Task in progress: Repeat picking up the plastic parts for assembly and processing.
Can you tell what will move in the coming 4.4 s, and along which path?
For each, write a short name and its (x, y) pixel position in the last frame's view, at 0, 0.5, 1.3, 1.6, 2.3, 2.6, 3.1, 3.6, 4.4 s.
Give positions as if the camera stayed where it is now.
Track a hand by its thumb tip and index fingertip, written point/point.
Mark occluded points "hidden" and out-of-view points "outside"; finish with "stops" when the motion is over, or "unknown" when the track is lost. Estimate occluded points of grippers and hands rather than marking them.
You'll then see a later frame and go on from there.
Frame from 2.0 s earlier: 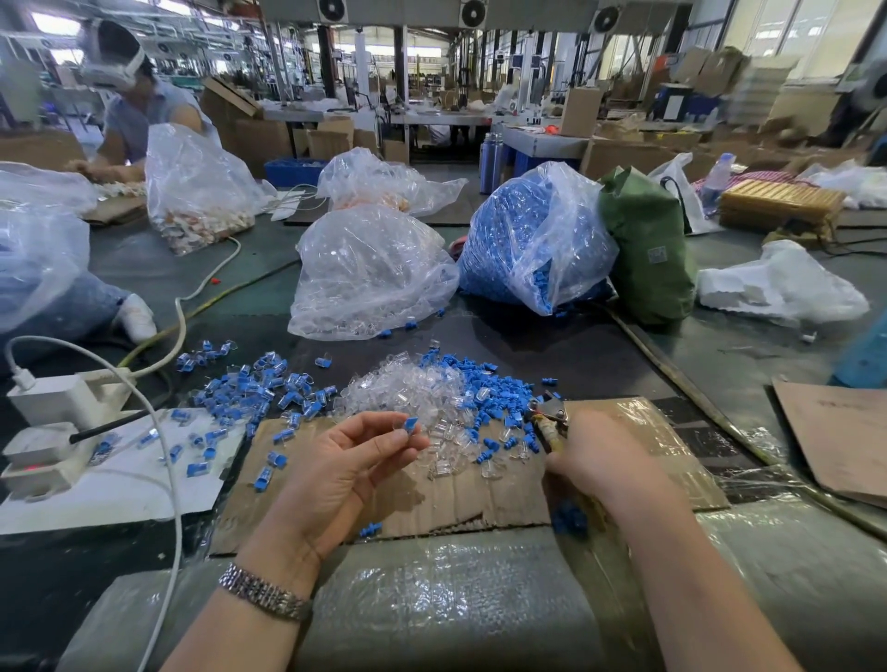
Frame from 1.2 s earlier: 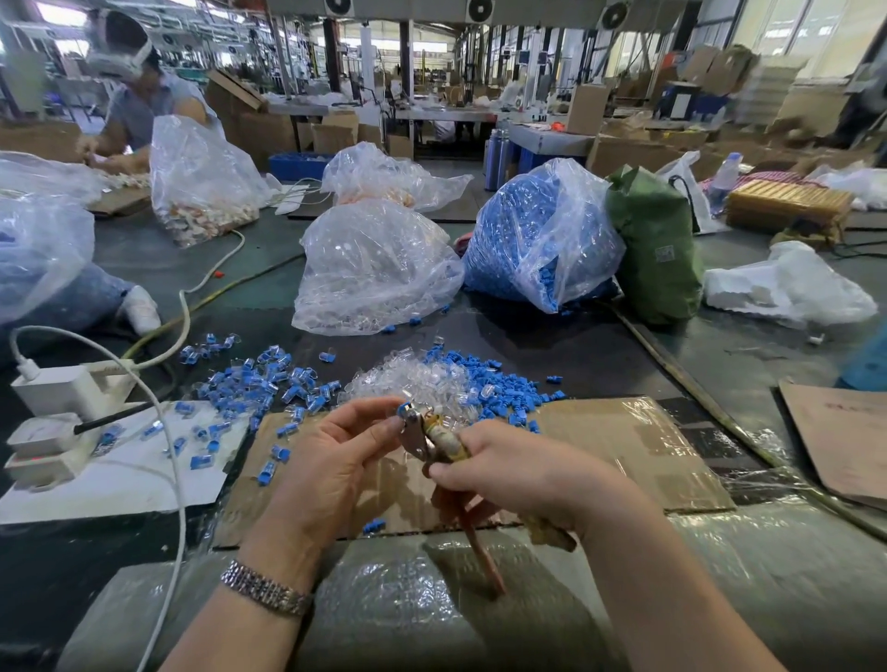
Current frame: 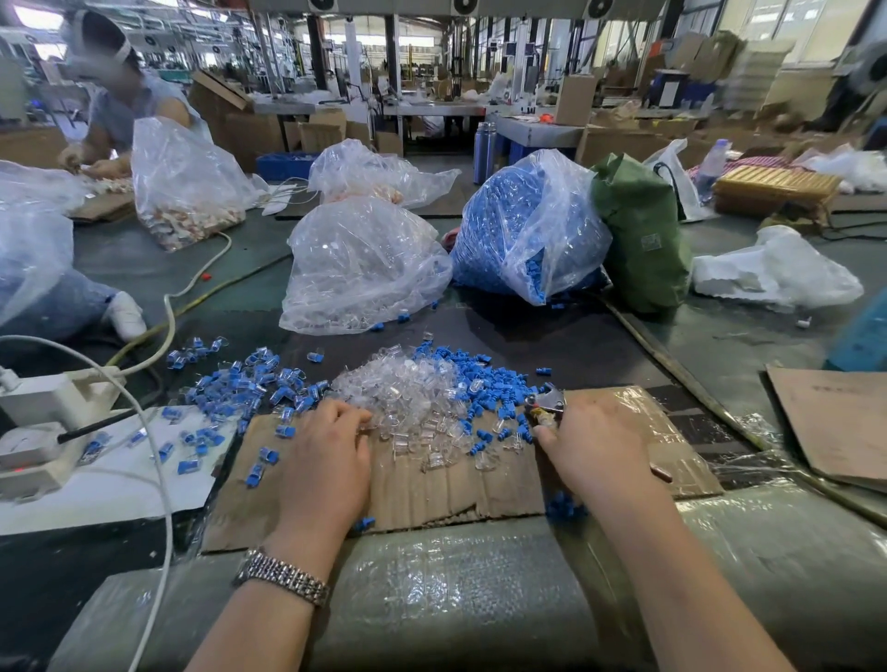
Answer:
pliers with red and yellow handles: (550, 416) (573, 448) (573, 448) (573, 448) (573, 448) (545, 424) (520, 410) (432, 466) (516, 414)
clear plastic housing: hidden hidden (380, 412) (408, 428) (409, 440) (411, 438) (398, 416) (392, 417) (298, 415)
small blue plastic insert: hidden hidden hidden hidden (415, 437) (416, 433) (398, 411) (395, 413) (305, 408)
left hand: (368, 427)/(369, 409) (378, 422)/(380, 426) (375, 430)/(382, 404) (400, 448)/(404, 424) (408, 458)/(416, 439) (405, 455)/(411, 436) (389, 430)/(394, 412) (389, 430)/(390, 409) (319, 417)/(310, 392)
right hand: (540, 423)/(574, 421) (448, 421)/(458, 412) (416, 427)/(410, 431) (420, 422)/(424, 416) (418, 431)/(415, 427) (529, 436)/(572, 416) (504, 420)/(517, 441) (417, 471)/(431, 488) (496, 415)/(521, 427)

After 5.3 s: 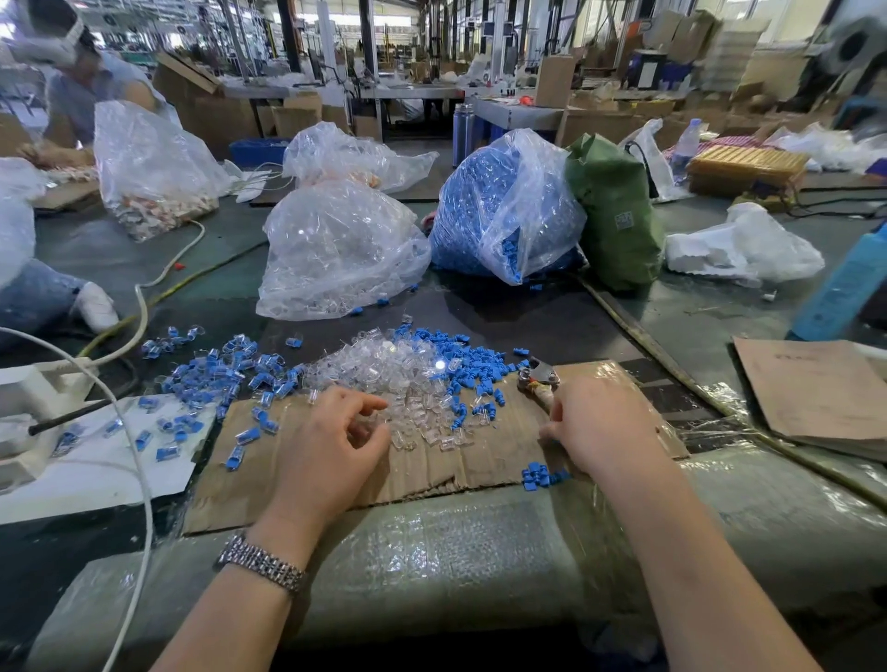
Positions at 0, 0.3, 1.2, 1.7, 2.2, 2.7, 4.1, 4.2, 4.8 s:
pliers with red and yellow handles: (546, 396) (543, 402) (543, 402) (543, 402) (543, 402) (543, 402) (414, 433) (411, 431) (408, 426)
clear plastic housing: hidden hidden (376, 402) (391, 412) (389, 412) (392, 419) (375, 397) (379, 400) hidden
small blue plastic insert: hidden hidden (414, 398) (398, 412) (396, 416) (399, 420) (377, 391) (380, 395) (382, 400)
left hand: (388, 421)/(389, 408) (411, 443)/(411, 428) (371, 402)/(386, 398) (389, 415)/(401, 409) (391, 434)/(402, 417) (396, 434)/(403, 418) (374, 406)/(379, 389) (379, 408)/(384, 392) (379, 412)/(384, 394)
right hand: (549, 421)/(559, 421) (548, 422)/(540, 420) (425, 398)/(421, 395) (404, 407)/(402, 409) (403, 409)/(401, 413) (403, 417)/(400, 414) (409, 453)/(422, 468) (406, 453)/(417, 469) (391, 439)/(414, 477)

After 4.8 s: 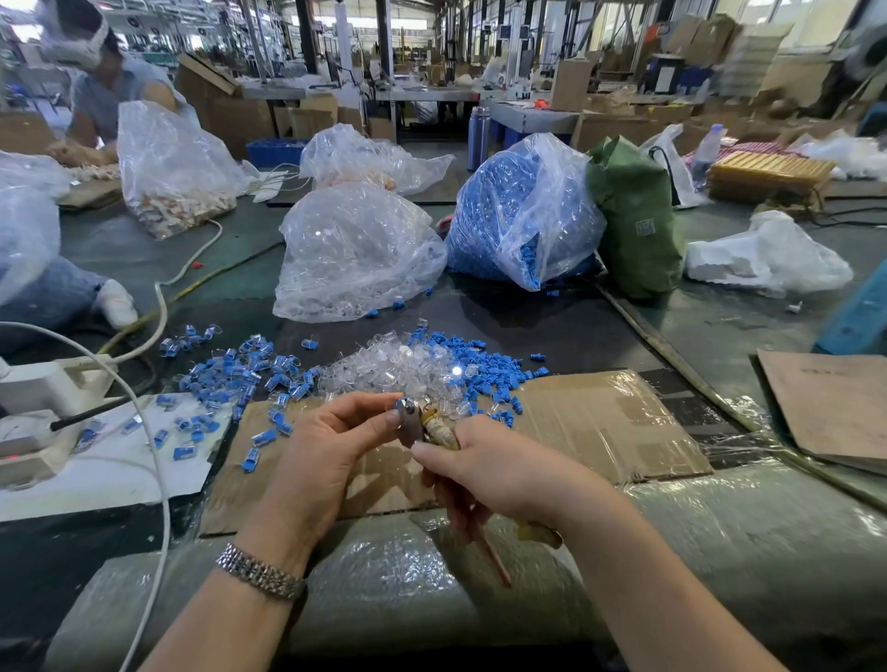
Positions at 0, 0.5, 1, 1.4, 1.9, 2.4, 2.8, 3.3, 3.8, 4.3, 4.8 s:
pliers with red and yellow handles: (442, 441) (558, 396) (568, 404) (602, 411) stops
small blue plastic insert: hidden hidden hidden hidden hidden (494, 418) (469, 391) (439, 389) (425, 400) (422, 413) (420, 414)
left hand: (397, 417)/(401, 399) (345, 402)/(334, 371) (427, 438)/(429, 430) (422, 440)/(427, 426) (408, 432)/(420, 410) (402, 417)/(405, 403) (394, 418)/(405, 402) (410, 416)/(423, 409) (412, 417)/(423, 408) (409, 433)/(423, 416) (412, 431)/(422, 416)
right hand: (408, 446)/(431, 485) (542, 407)/(568, 405) (548, 414)/(583, 397) (538, 478)/(546, 466) (539, 462)/(528, 463) (493, 422)/(497, 419) (477, 391)/(457, 379) (442, 397)/(432, 381) (430, 400)/(427, 393) (426, 407)/(421, 411) (467, 390)/(476, 367)

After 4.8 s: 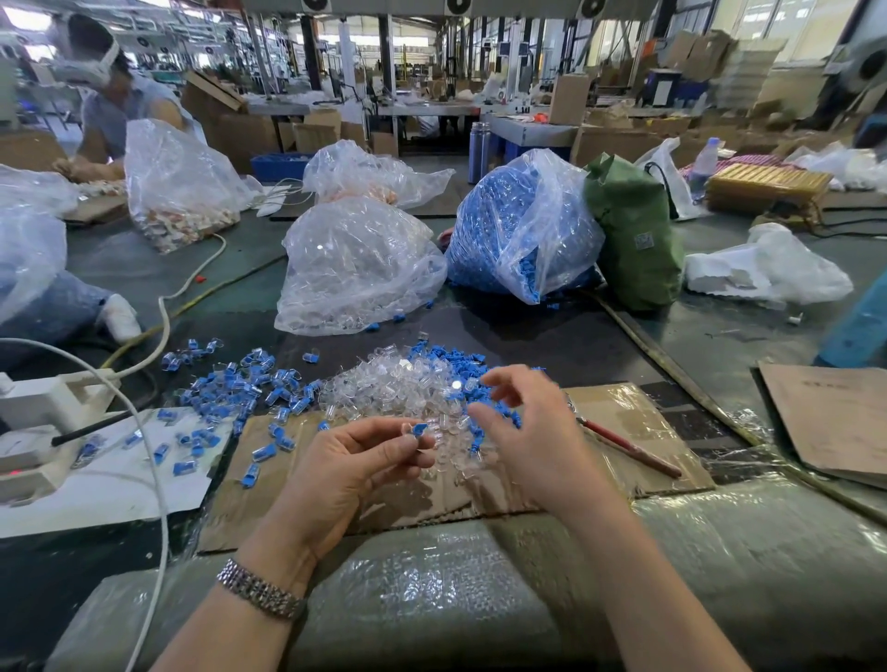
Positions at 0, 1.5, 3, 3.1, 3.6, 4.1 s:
pliers with red and yellow handles: (589, 430) (443, 451) (628, 453) stops
small blue plastic insert: (419, 430) (400, 415) hidden hidden hidden hidden
small blue plastic insert: hidden hidden (493, 440) (475, 441) (438, 424) (416, 436)
left hand: (410, 447)/(421, 432) (395, 428)/(404, 409) (419, 454)/(429, 434) (409, 449)/(419, 428) (397, 432)/(417, 425) (407, 445)/(428, 433)
right hand: (465, 406)/(475, 382) (405, 456)/(435, 492) (491, 448)/(499, 443) (475, 446)/(478, 441) (447, 423)/(444, 421) (425, 430)/(418, 431)

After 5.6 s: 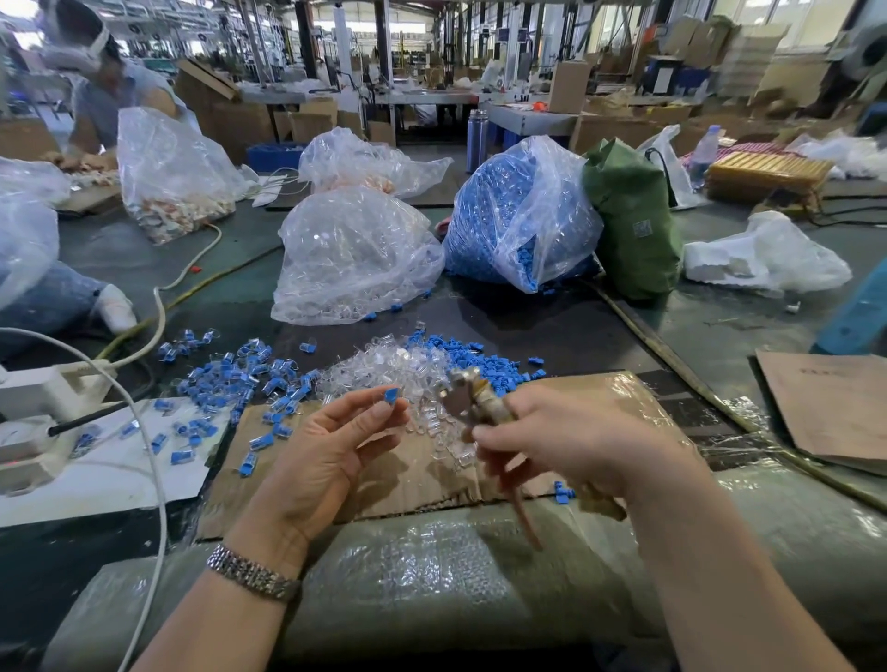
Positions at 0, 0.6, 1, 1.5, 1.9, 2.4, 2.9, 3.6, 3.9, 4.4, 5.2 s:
pliers with red and yellow handles: (496, 418) (447, 439) (455, 426) (569, 412) (581, 432) (581, 432) (581, 432) (581, 432) (581, 432) (581, 432) (465, 438)
clear plastic housing: hidden hidden hidden hidden hidden (422, 432) (413, 427) (420, 432) (423, 437) (430, 422) (386, 398)
small blue plastic insert: hidden hidden hidden hidden hidden hidden (422, 424) (427, 432) (430, 437) (423, 426) (386, 391)
left hand: (384, 413)/(395, 391) (394, 419)/(402, 397) (381, 409)/(382, 392) (408, 429)/(416, 406) (446, 458)/(456, 447) (417, 440)/(417, 444) (409, 422)/(411, 432) (417, 445)/(429, 428) (419, 447)/(435, 434) (412, 433)/(425, 421) (385, 407)/(388, 387)
right hand: (471, 434)/(480, 452) (413, 442)/(441, 482) (423, 437)/(457, 466) (546, 425)/(587, 416) (542, 493)/(567, 481) (494, 441)/(505, 444) (434, 420)/(425, 418) (435, 433)/(430, 429) (435, 430)/(430, 430) (497, 400)/(525, 372) (445, 459)/(455, 474)

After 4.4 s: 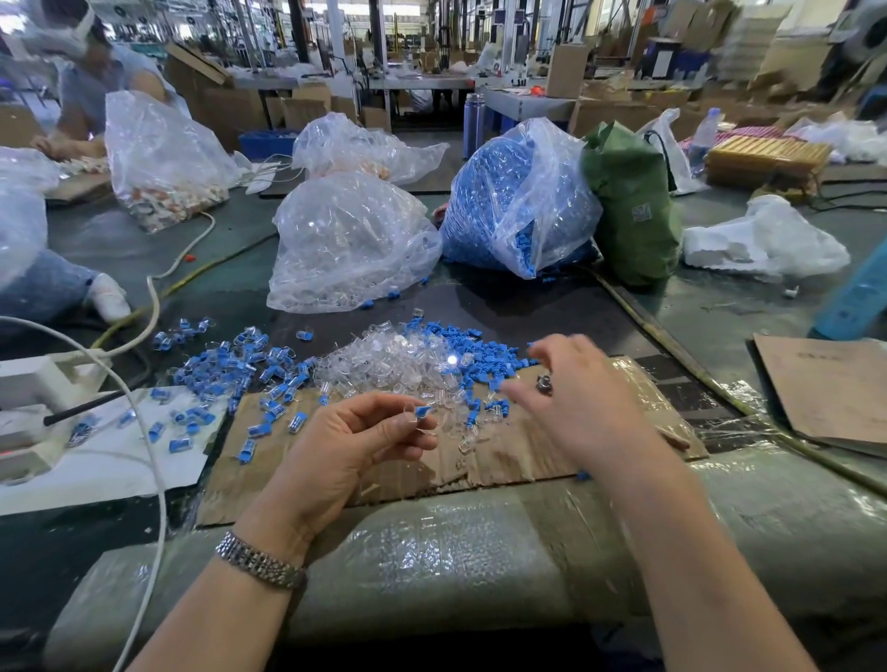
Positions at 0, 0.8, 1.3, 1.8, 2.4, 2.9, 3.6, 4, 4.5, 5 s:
pliers with red and yellow handles: (546, 387) (464, 422) (443, 424) (473, 403) (593, 412) stops
clear plastic housing: (428, 407) (384, 384) hidden hidden hidden hidden hidden hidden hidden hidden
small blue plastic insert: (421, 412) (384, 377) (397, 389) (358, 376) hidden hidden hidden hidden hidden hidden
small blue plastic insert: hidden hidden hidden hidden (582, 472) (525, 444) (437, 402) (417, 413) (421, 417) (424, 416)
left hand: (410, 419)/(424, 407) (383, 393)/(386, 373) (398, 400)/(398, 385) (359, 387)/(358, 378) (436, 437)/(440, 401) (432, 443)/(431, 425) (398, 406)/(410, 400) (412, 405)/(426, 410) (414, 431)/(424, 415) (414, 432)/(422, 418)
right hand: (495, 386)/(524, 357) (444, 444)/(454, 460) (409, 434)/(437, 473) (443, 425)/(478, 446) (569, 428)/(577, 407) (557, 437)/(562, 441) (452, 402)/(445, 398) (426, 410)/(420, 406) (427, 410)/(425, 413) (459, 394)/(460, 378)

